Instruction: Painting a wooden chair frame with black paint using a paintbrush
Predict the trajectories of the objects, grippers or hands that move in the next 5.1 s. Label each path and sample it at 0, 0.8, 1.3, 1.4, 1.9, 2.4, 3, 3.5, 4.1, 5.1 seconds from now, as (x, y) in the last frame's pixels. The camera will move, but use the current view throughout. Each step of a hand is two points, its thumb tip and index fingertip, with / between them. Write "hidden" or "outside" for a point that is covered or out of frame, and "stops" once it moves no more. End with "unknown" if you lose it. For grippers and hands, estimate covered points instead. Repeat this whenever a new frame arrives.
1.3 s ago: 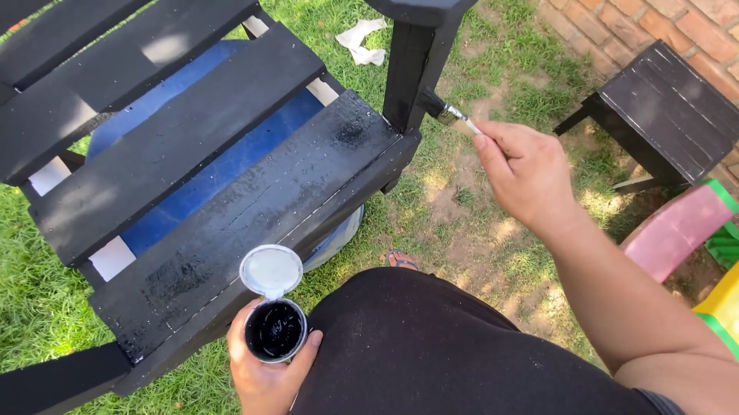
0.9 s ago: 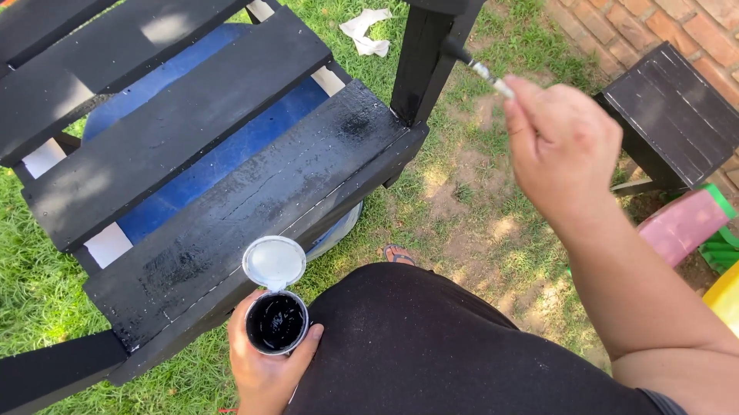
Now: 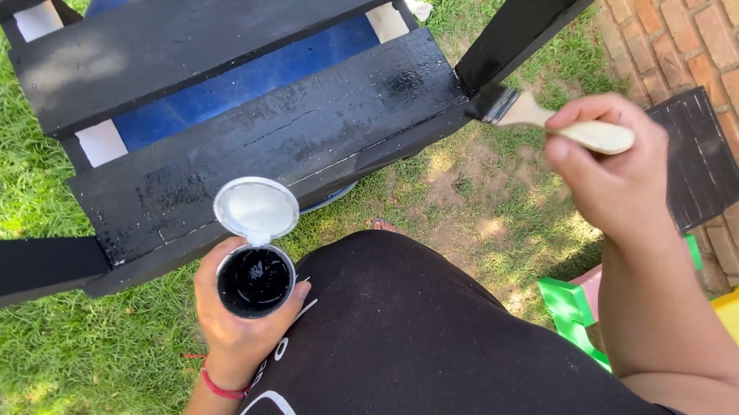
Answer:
wooden-handled paintbrush: (543, 118) (482, 118) (362, 352) (344, 359) (325, 295) (453, 121) (410, 137) (390, 160) (295, 193) (429, 85)
small black paint jar with white flip lid: (255, 279) (228, 311) (222, 319) (221, 323) (214, 313) (207, 303) (220, 312) (168, 374) (173, 357) (228, 281)
left hand: (304, 287)/(236, 247) (248, 300)/(189, 285) (241, 303)/(164, 308) (243, 307)/(165, 313) (231, 298)/(156, 306) (238, 284)/(152, 293) (257, 297)/(179, 295) (210, 383)/(151, 338) (206, 370)/(160, 314) (272, 292)/(211, 246)
right hand: (542, 146)/(545, 126) (527, 170)/(500, 150) (393, 401)/(367, 357) (359, 397)/(330, 360) (350, 320)/(329, 285) (489, 108)/(477, 107) (407, 134)/(417, 139) (396, 154)/(400, 169) (305, 192)/(304, 196) (431, 70)/(434, 78)

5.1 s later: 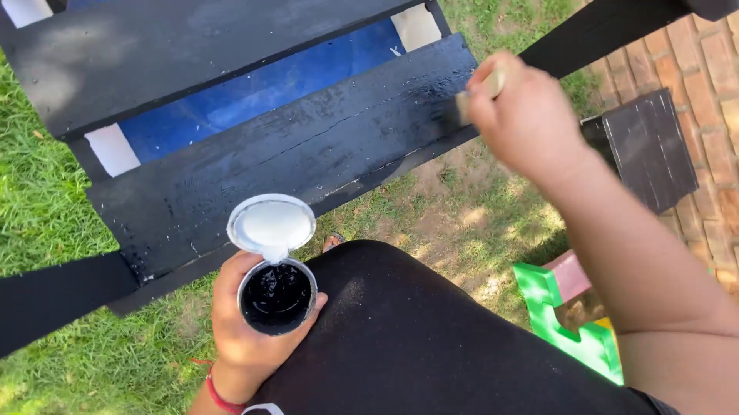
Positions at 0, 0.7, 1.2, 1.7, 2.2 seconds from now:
wooden-handled paintbrush: (476, 97) (432, 16) (376, 38) (337, 41) (313, 150)
small black paint jar with white flip lid: (276, 295) (284, 345) (280, 364) (281, 351) outside
left hand: (319, 304)/(258, 260) (331, 335)/(260, 317) (326, 348)/(251, 337) (327, 341)/(253, 327) (289, 411)/(166, 412)
right hand: (482, 82)/(480, 89) (422, 17)/(430, 24) (377, 23)/(373, 30) (338, 15)/(352, 56) (317, 134)/(309, 137)

